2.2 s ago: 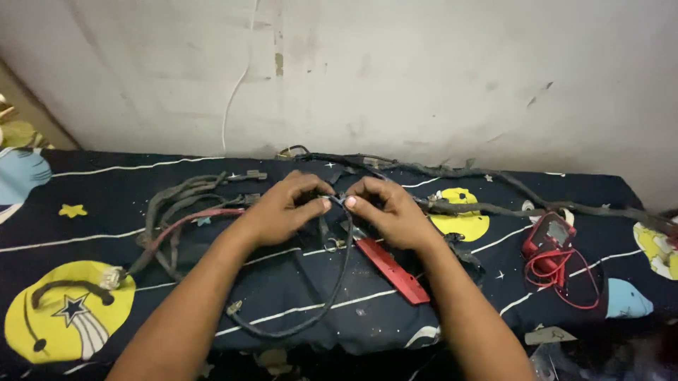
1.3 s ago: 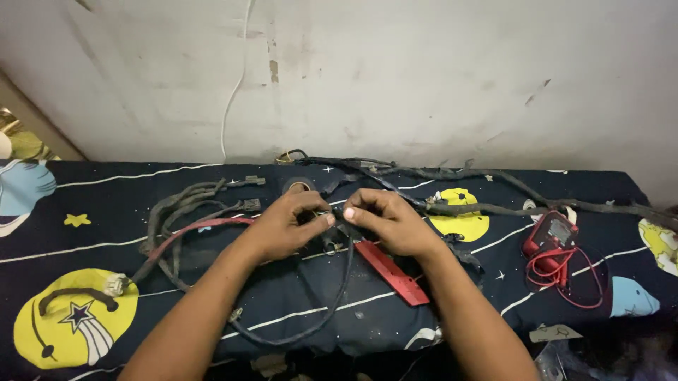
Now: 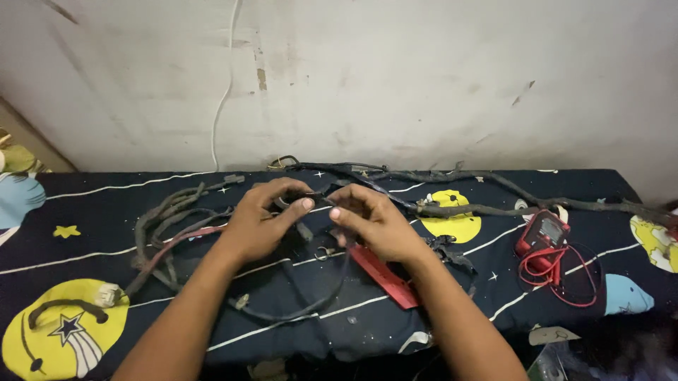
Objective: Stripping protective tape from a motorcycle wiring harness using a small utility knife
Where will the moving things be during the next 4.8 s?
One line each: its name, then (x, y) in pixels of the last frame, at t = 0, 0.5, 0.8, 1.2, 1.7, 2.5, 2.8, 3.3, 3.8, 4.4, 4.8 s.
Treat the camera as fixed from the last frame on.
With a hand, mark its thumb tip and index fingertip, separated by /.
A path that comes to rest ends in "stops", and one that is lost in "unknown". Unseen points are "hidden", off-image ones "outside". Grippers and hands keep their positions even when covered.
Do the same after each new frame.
left hand: (311, 202)/(313, 192) (311, 206)/(320, 189) (317, 217)/(324, 206) (319, 217)/(322, 207) (320, 213)/(321, 200) (311, 215)/(311, 204) (313, 219)/(311, 210) (311, 213)/(320, 199) (317, 220)/(319, 199) (317, 221)/(320, 207) (314, 215)/(319, 203)

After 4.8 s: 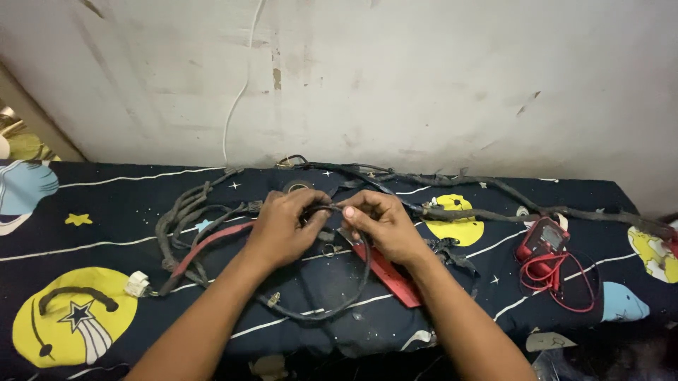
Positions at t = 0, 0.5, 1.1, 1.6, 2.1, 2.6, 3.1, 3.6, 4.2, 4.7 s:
left hand: (324, 212)/(330, 201) (328, 219)/(331, 196) (328, 206)/(329, 194) (326, 207)/(328, 200) (332, 211)/(331, 204) (336, 223)/(335, 213) (336, 222)/(337, 216) (331, 221)/(330, 214) (331, 221)/(336, 202) (327, 216)/(330, 207)

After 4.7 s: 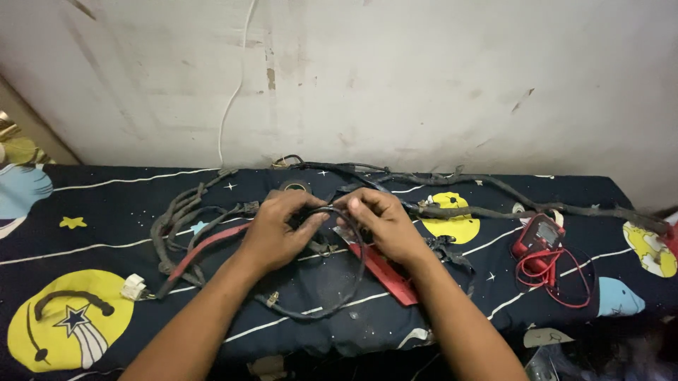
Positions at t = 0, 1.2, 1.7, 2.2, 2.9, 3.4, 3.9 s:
left hand: (321, 216)/(324, 207) (317, 206)/(317, 193) (317, 208)/(317, 196) (320, 206)/(323, 193) (329, 218)/(331, 203) (328, 212)/(325, 201) (326, 209)/(324, 201)
right hand: (343, 203)/(332, 208) (335, 222)/(334, 220) stops

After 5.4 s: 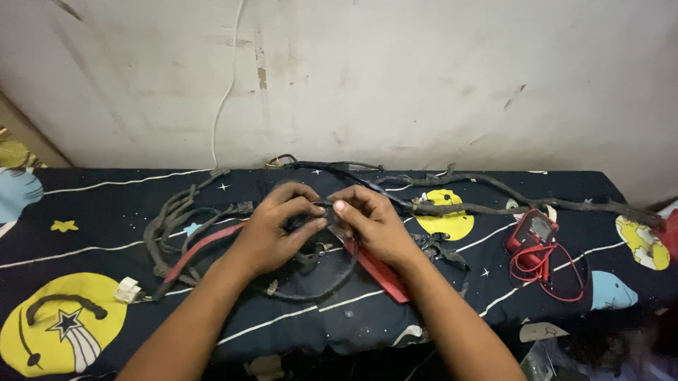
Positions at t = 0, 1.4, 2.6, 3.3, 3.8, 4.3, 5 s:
left hand: (322, 223)/(319, 217) (319, 222)/(320, 207) (315, 213)/(321, 193) (317, 207)/(324, 196) (326, 225)/(331, 205) (310, 204)/(307, 190) (313, 203)/(317, 192)
right hand: (336, 205)/(328, 204) (333, 212)/(328, 208) (330, 214)/(329, 198) (336, 203)/(336, 207) (338, 201)/(345, 215) (328, 220)/(329, 204) (331, 212)/(331, 203)

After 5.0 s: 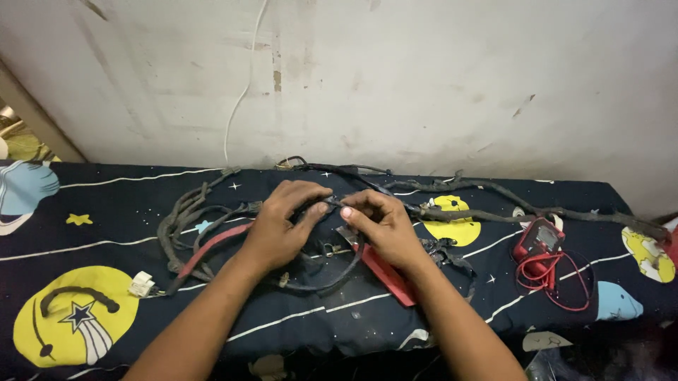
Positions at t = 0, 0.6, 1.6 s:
left hand: (325, 205)/(330, 194) (328, 215)/(335, 209) (327, 214)/(322, 197)

